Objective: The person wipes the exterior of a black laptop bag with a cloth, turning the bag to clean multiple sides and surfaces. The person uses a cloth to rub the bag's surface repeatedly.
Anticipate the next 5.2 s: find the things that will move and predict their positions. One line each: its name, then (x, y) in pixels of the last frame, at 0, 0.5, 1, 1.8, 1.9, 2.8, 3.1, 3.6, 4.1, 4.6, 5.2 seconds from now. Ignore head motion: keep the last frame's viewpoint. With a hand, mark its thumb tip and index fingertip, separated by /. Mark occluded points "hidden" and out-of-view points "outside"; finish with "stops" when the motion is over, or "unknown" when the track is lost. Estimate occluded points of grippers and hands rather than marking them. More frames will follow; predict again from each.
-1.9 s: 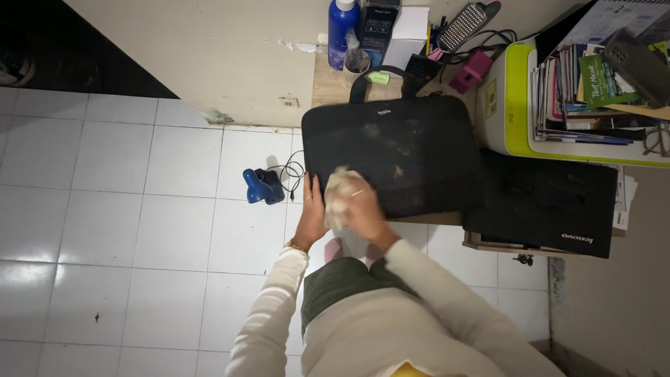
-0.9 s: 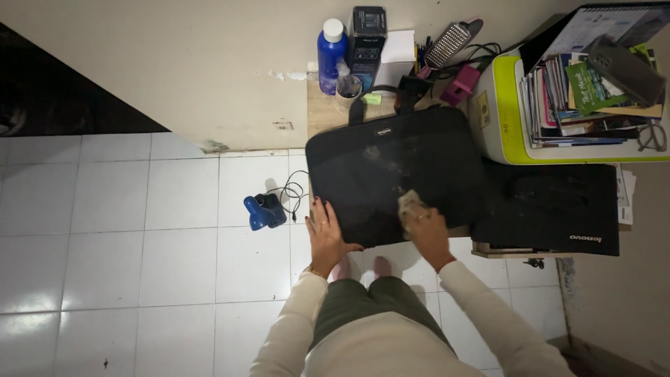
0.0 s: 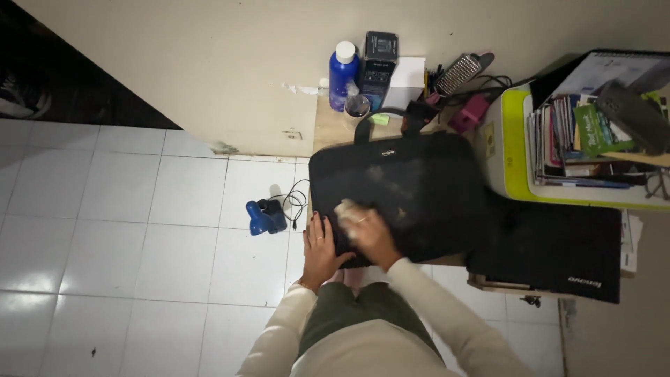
black laptop bag: (398, 201) (400, 198) (400, 197) (397, 195) (397, 195) (400, 156) (403, 160) (397, 165) (412, 170) (408, 178) (402, 171)
beige cloth: (349, 212) (348, 178) (361, 160) (418, 154) (447, 162) (483, 210) (511, 250) (464, 223) (394, 190) (413, 197) (494, 195)
left hand: (353, 257)/(326, 218) (358, 249)/(328, 217) (343, 184)/(330, 158) (342, 181)/(333, 146) (341, 180)/(332, 143) (344, 159)/(331, 153) (348, 160)/(333, 155) (358, 174)/(371, 137) (373, 168)/(391, 155) (392, 183)/(399, 174) (395, 167)/(407, 152)
right hand: (345, 226)/(336, 216) (352, 190)/(338, 174) (354, 168)/(348, 152) (419, 158)/(422, 151) (444, 168)/(450, 156) (534, 216)/(516, 206) (619, 258)/(568, 224) (471, 251)/(486, 221) (362, 207)/(398, 182) (439, 200)/(435, 210) (471, 197)/(496, 182)

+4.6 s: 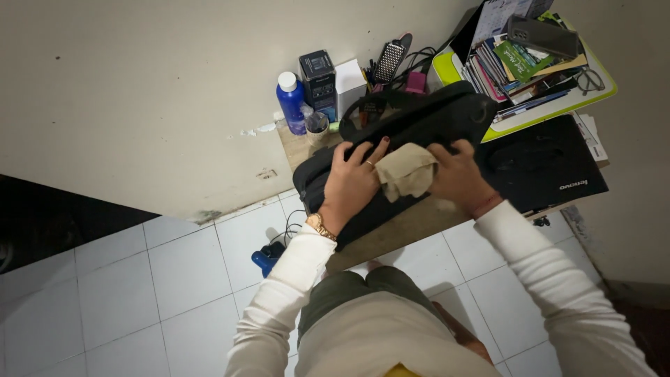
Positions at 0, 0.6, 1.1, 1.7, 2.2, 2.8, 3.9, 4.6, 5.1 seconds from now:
black laptop bag: (395, 155) (386, 152) (393, 155) (388, 156) (389, 151) (405, 155) (406, 158) (414, 135) (405, 142)
beige cloth: (405, 171) (469, 140) (390, 149) (383, 150) (436, 140) (439, 139) (458, 137) (451, 157) (458, 160)
left hand: (383, 165)/(385, 155) (379, 152)/(383, 134) (379, 136)/(389, 132) (370, 138)/(379, 131) (396, 137)/(411, 127) (424, 145)/(424, 169) (436, 149)/(416, 181) (456, 156)/(432, 154) (456, 179)/(436, 172)
right hand: (428, 163)/(429, 173) (451, 150)/(466, 128) (385, 166)/(386, 154) (380, 164)/(386, 144) (431, 157)/(463, 126) (442, 157)/(444, 142) (459, 133)/(468, 135) (468, 163)/(466, 155) (459, 171)/(463, 147)

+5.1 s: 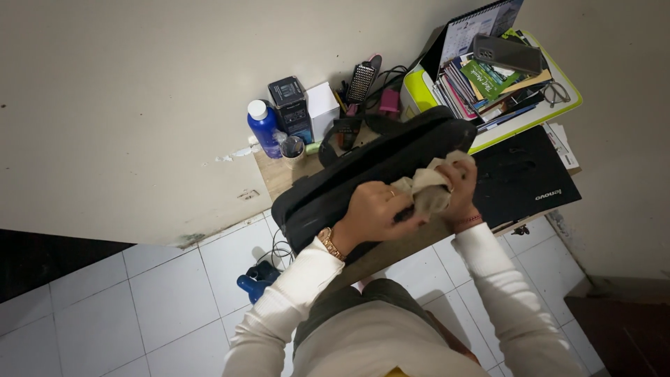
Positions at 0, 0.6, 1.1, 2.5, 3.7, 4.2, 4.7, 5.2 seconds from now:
black laptop bag: (372, 180) (376, 184) (377, 196) (370, 204) (385, 226) (378, 204) stops
beige cloth: (431, 185) (528, 172) (472, 175) (410, 166) (361, 192) (348, 151) (399, 102) (364, 152)
left hand: (425, 219)/(405, 210) (417, 235)/(387, 227) (414, 222)/(411, 168) (333, 242)/(300, 194) (344, 260)/(315, 224) (355, 178)/(356, 155) (347, 153)/(356, 145) (347, 148)/(356, 136)
right hand: (432, 197)/(435, 172) (511, 182)/(519, 167) (474, 178)/(475, 173) (422, 181)/(414, 168) (377, 206)/(360, 192) (361, 174)/(362, 150) (396, 139)/(414, 127) (381, 159)/(374, 152)

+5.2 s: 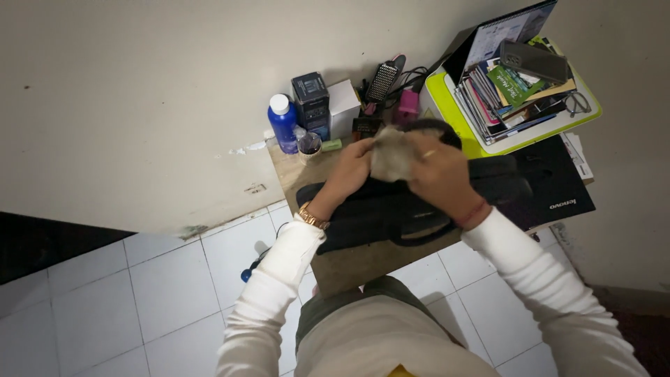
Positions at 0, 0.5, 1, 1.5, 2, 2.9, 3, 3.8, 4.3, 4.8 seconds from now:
black laptop bag: (411, 207) (410, 208) (416, 220) (418, 234) (418, 228) (410, 217) (406, 217) (403, 210) (413, 223) (412, 217)
beige cloth: (395, 154) (499, 133) (424, 174) (436, 196) (465, 180) (475, 190) (437, 203) (472, 173) (403, 177) (422, 164)
left hand: (379, 149)/(386, 137) (412, 150)/(420, 143) (417, 164)/(407, 141) (401, 154)/(394, 142) (424, 157)/(416, 157) (401, 145)/(402, 133) (403, 144)/(403, 134) (393, 135)/(394, 129) (388, 138)/(393, 128) (401, 138)/(400, 132)
right hand: (412, 162)/(405, 155) (506, 114)/(529, 79) (418, 181)/(424, 147) (433, 187)/(437, 170) (459, 178)/(442, 167) (479, 171)/(477, 163) (429, 182)/(442, 178) (486, 152)/(527, 138) (396, 178)/(390, 135) (431, 152)/(426, 138)

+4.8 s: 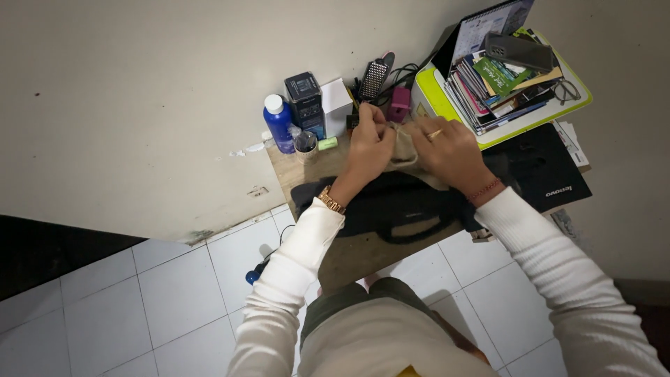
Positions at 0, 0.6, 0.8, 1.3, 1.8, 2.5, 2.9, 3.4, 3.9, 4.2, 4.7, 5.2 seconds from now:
black laptop bag: (400, 203) (403, 215) (406, 209) (403, 205) (403, 193) (400, 189) (404, 176) (393, 172) (396, 189) (397, 185) (396, 181) (390, 183)
beige cloth: (407, 152) (438, 173) (464, 139) (443, 144) (360, 186) (443, 189) (379, 189) (488, 167) (478, 167) (397, 199) (395, 199) (443, 193)
left hand: (385, 128)/(384, 122) (388, 129)/(380, 136) (385, 126)/(375, 131) (383, 203)/(374, 138) (348, 200)/(327, 168) (349, 188)/(323, 162) (343, 188)/(321, 145) (341, 206)/(341, 162) (373, 208)/(362, 206) (361, 201)/(372, 179) (365, 199)/(375, 184) (355, 189)/(360, 181)
right hand: (415, 140)/(410, 127) (429, 159)/(422, 152) (450, 134)/(437, 121) (453, 141)/(445, 114) (359, 186)/(356, 176) (454, 177)/(449, 161) (396, 200)/(377, 184) (503, 171)/(523, 160) (501, 158)/(489, 149) (372, 218)/(373, 203) (392, 209)/(387, 202) (458, 189)/(461, 179)

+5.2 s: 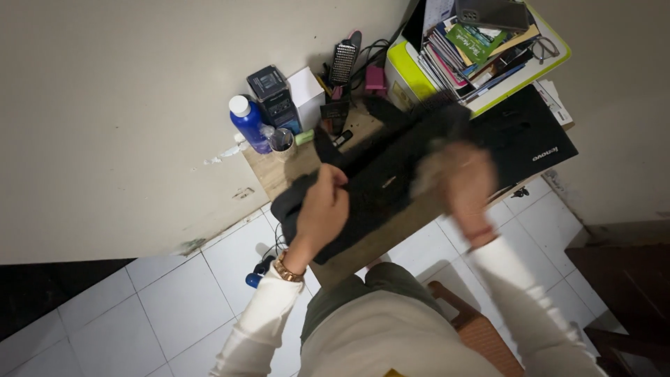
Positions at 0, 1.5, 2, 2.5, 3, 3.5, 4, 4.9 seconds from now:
black laptop bag: (375, 178) (388, 191) (387, 193) (384, 190) (379, 195) (384, 201) (460, 140) (375, 195)
beige cloth: (432, 174) (497, 152) (513, 156) (489, 155) (471, 177) (465, 198) (533, 123) (419, 156)
left hand: (340, 190)/(344, 179) (473, 152)/(481, 140) (478, 162)/(481, 153) (475, 158)/(474, 152) (482, 165)/(475, 164) (494, 173)/(488, 170) (444, 217)/(409, 222) (359, 235)/(352, 215)
right hand: (448, 167)/(450, 157) (500, 140)/(498, 132) (519, 142)/(517, 131) (494, 136)/(498, 128) (467, 169)/(458, 164) (475, 157)/(472, 150) (551, 106)/(549, 90) (423, 141)/(420, 137)

